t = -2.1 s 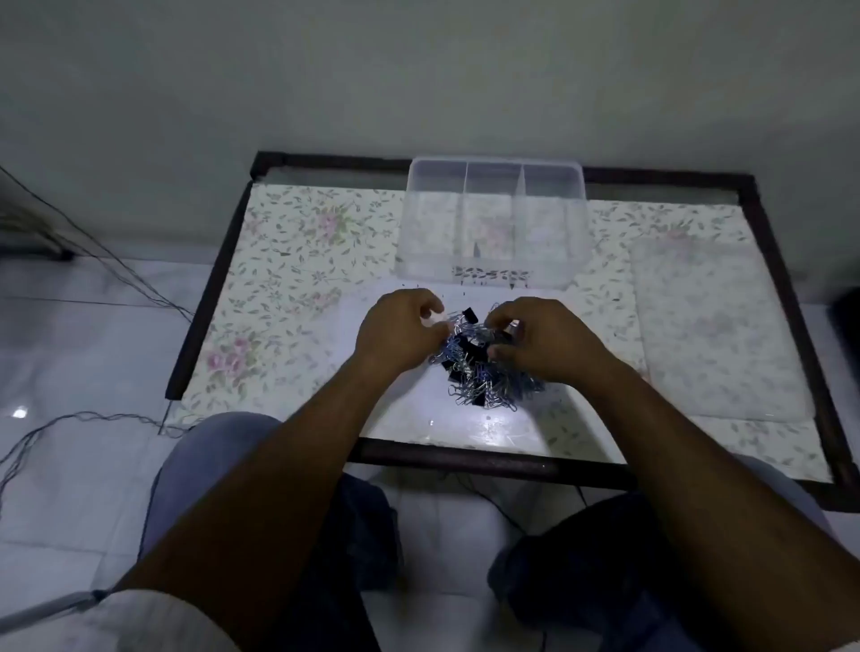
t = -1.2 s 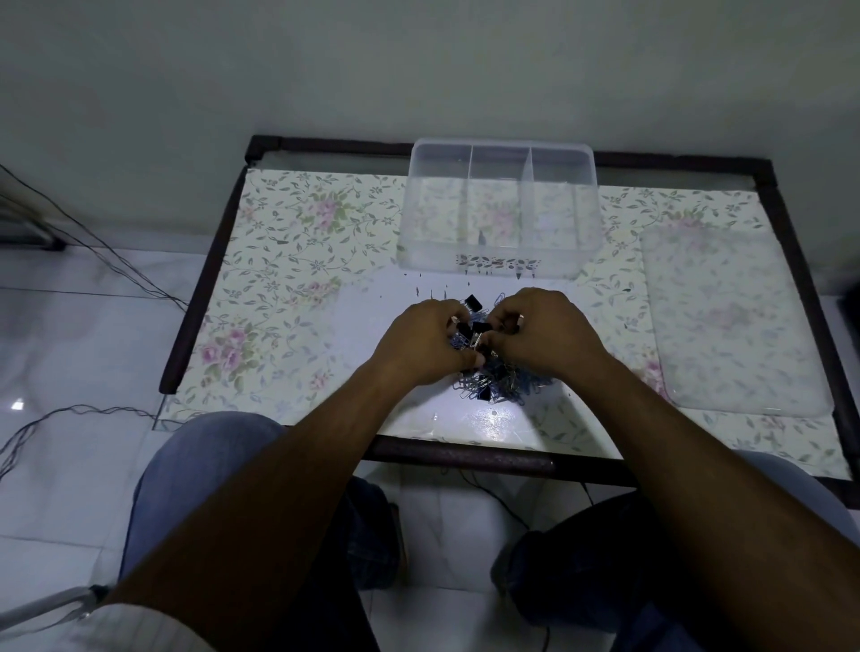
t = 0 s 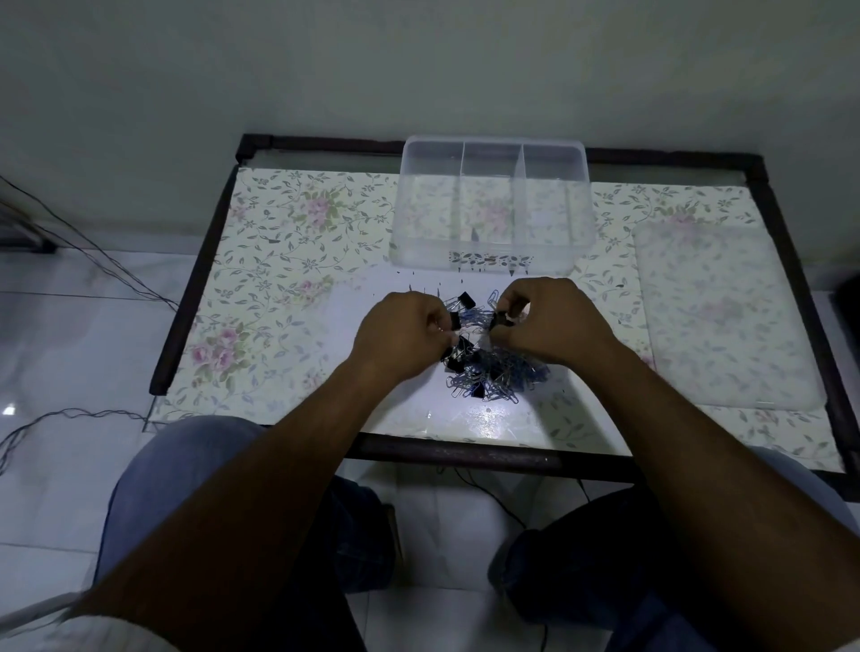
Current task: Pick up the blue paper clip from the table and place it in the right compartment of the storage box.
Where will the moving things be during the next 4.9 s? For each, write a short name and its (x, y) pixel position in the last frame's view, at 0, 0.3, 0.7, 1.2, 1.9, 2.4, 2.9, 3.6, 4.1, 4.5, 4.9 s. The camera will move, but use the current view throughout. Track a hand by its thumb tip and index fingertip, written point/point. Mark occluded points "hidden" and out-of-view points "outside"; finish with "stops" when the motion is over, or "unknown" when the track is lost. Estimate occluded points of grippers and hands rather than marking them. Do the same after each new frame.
black binder clip: (503, 319) (512, 306) (596, 304) stops
black binder clip: hidden hidden (459, 351) (456, 330) (395, 316) (358, 307) stops
black binder clip: hidden hidden hidden hidden hidden (477, 341) (525, 298) (562, 317) stops
black binder clip: hidden hidden hidden hidden (441, 357) (442, 353) (447, 350) (418, 306) (374, 296) stops
left hand: (456, 338)/(447, 336) (471, 352)/(456, 341) (469, 370)/(458, 351) (464, 341)/(461, 345) (367, 291)/(367, 286) (448, 357)/(429, 349) (463, 352)/(438, 348) (436, 329)/(431, 313) (376, 305)/(387, 285) (430, 323)/(434, 313) (432, 318)/(435, 309)
right hand: (493, 338)/(499, 316) (517, 332)/(513, 302) (588, 315)/(610, 310) (496, 328)/(494, 316) (479, 347)/(472, 333) (473, 360)/(472, 344) (505, 309)/(515, 291) (461, 354)/(452, 328) (453, 350)/(455, 332) (459, 355)/(462, 340) (468, 340)/(463, 326)

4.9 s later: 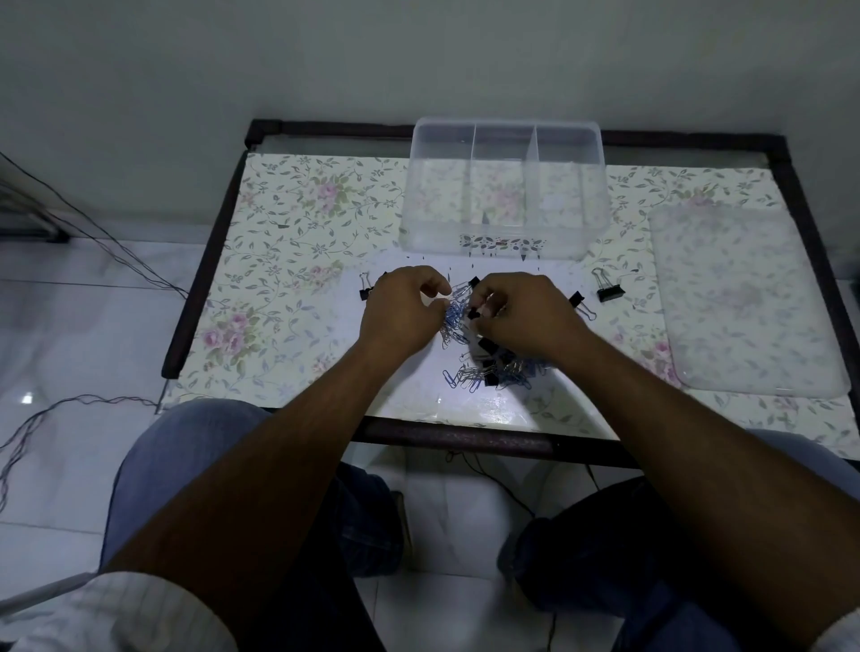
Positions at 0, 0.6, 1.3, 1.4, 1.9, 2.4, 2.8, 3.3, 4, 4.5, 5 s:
black binder clip: (476, 312) (592, 265) (525, 283) (525, 282) (520, 283) (561, 281) (592, 280) (631, 278) stops
black binder clip: hidden (483, 345) (481, 343) (481, 343) (481, 343) (481, 343) (483, 341) (402, 288) hidden hidden (394, 305)
black binder clip: (474, 284) (474, 284) (474, 284) (474, 284) (474, 284) (474, 284) (474, 284) (474, 284) (490, 298) (490, 287) (580, 263)
left hand: (443, 301)/(446, 293) (493, 350)/(478, 332) (495, 308)/(490, 303) (491, 307)/(490, 307) (489, 309)/(487, 313) (474, 324)/(467, 317) (493, 342)/(480, 341) (407, 284)/(396, 290) (435, 284)/(424, 279) (442, 284)/(434, 282) (492, 373)/(486, 357)
right hand: (479, 324)/(475, 310) (605, 264)/(587, 260) (533, 287)/(520, 279) (533, 287)/(521, 278) (532, 287)/(520, 278) (612, 282)/(603, 257) (566, 289)/(555, 273) (501, 297)/(488, 274) (485, 320)/(485, 306) (490, 297)/(482, 282) (594, 269)/(573, 260)

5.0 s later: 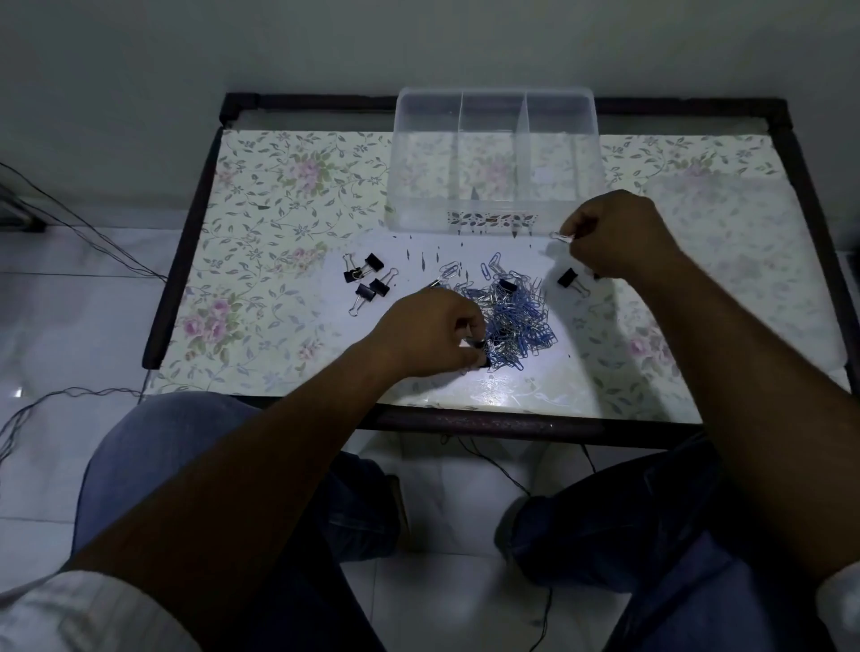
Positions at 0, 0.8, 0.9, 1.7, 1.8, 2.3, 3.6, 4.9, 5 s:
black binder clip: (482, 356) (493, 298) (491, 290) (484, 272) (480, 276) (372, 267) (366, 272) stops
left hand: (483, 355)/(476, 339) (488, 318)/(487, 308) (491, 312)/(489, 302) (479, 310)/(479, 305) (475, 301)/(474, 296) (367, 262)/(361, 249) (448, 318)/(448, 311) (442, 328)/(443, 337) (442, 330)/(444, 338)
right hand: (587, 244)/(565, 236) (514, 292)/(495, 279) (509, 305)/(489, 283) (495, 281)/(491, 269) (491, 284)/(487, 273) (520, 277)/(523, 269) (468, 306)/(464, 279) (476, 337)/(477, 314) (477, 336)/(480, 313)

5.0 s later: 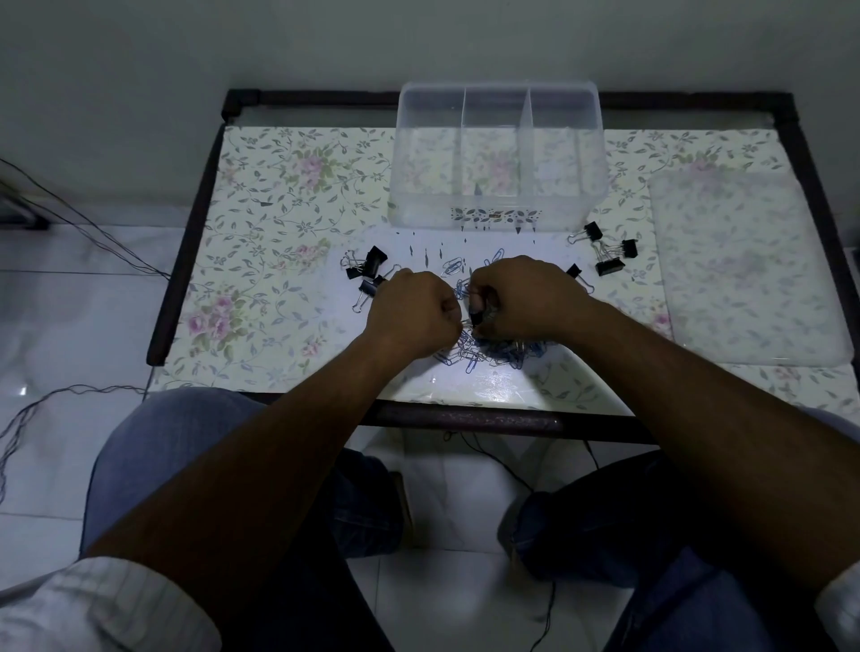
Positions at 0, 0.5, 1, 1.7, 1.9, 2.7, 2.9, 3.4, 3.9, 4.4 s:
black binder clip: (507, 334) (507, 334) (507, 334) (508, 339) (502, 338) (492, 330) (487, 320) (493, 329) (495, 329) (495, 303)
left hand: (445, 326)/(448, 334) (445, 284)/(453, 289) (459, 281)/(464, 284) (485, 343)/(486, 321) (475, 338)/(474, 321) (473, 323)/(471, 314) (467, 322)/(472, 311) (482, 334)/(474, 313) (490, 335)/(487, 311) (492, 314)/(485, 303)
right hand: (481, 332)/(484, 309) (498, 272)/(501, 268) (550, 244)/(548, 244) (508, 343)/(515, 322) (508, 337)/(498, 318) (497, 342)/(501, 321) (492, 327)/(494, 322) (498, 308)/(501, 311) (499, 339)/(502, 318) (515, 295)/(512, 298)

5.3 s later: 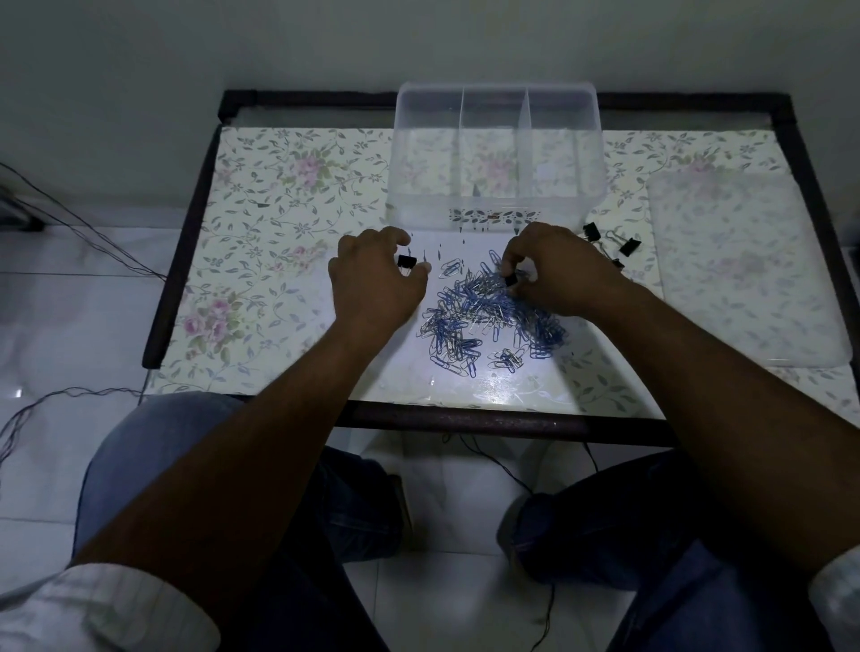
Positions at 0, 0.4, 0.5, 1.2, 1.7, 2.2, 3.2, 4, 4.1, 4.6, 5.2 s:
black binder clip: (512, 280) (522, 270) (526, 255) (621, 235) (635, 258) stops
bunch of blue paper clips: (486, 309) (486, 309) (486, 309) (486, 309) (486, 309) (480, 313) (488, 325) (489, 315) (489, 315) (490, 313) (509, 275)
left hand: (426, 260)/(405, 238) (435, 258)/(424, 245) (427, 253)/(420, 242) (358, 221)/(371, 219) (397, 282)/(406, 268) (453, 313)/(469, 297) (469, 355)/(473, 303) (476, 327)/(471, 322) (474, 328)/(470, 327) (472, 328)/(477, 318) (478, 292)/(478, 280)
right hand: (516, 295)/(508, 279) (520, 283)/(515, 273) (521, 268)/(512, 260) (615, 242)/(611, 229) (515, 308)/(511, 283) (502, 310)/(493, 296) (515, 360)/(510, 312) (502, 327)/(492, 311) (502, 328)/(492, 311) (507, 330)/(503, 314) (540, 285)/(538, 271)

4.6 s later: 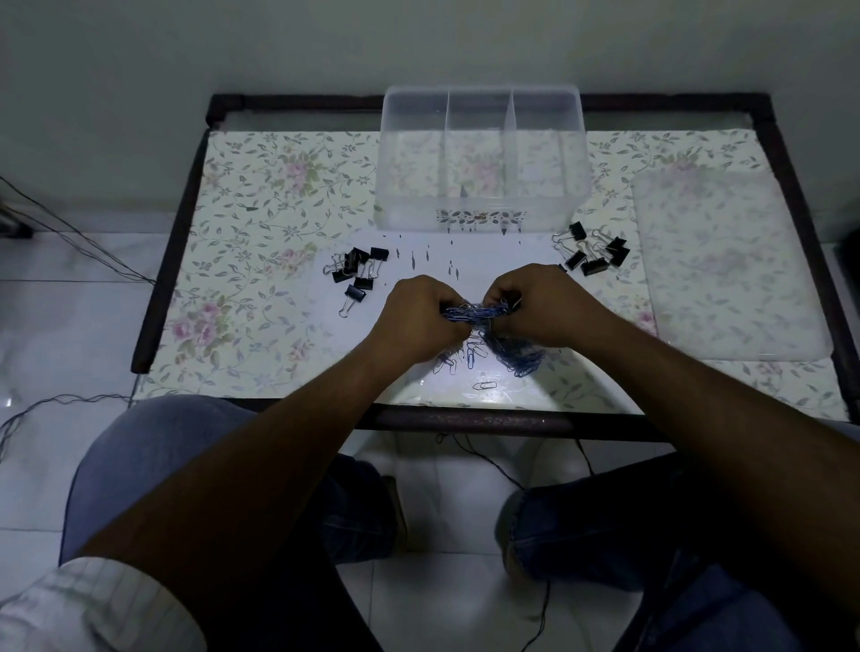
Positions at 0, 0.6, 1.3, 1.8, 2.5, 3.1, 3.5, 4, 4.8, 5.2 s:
bunch of blue paper clips: (477, 312) (494, 274) (555, 149) (542, 169) stops
bunch of blue paper clips: (508, 354) (508, 354) (508, 354) (508, 354) (489, 331) (490, 329) (496, 323) (497, 326) (508, 327) (527, 330)
left hand: (460, 328)/(465, 318) (465, 292)/(465, 280) (545, 150)/(529, 142) (523, 140)/(528, 138) (454, 366)/(459, 305) (493, 373)/(478, 306) (487, 333)/(483, 310) (478, 325)/(479, 320) (486, 343)/(477, 333) (467, 343)/(472, 334)
right hand: (495, 329)/(491, 314) (526, 284)/(524, 270) (565, 143)/(564, 139) (578, 148)/(567, 143) (503, 368)/(517, 314) (499, 364)/(488, 305) (497, 340)/(495, 314) (518, 329)/(514, 326) (498, 348)/(491, 324) (521, 346)/(506, 318)

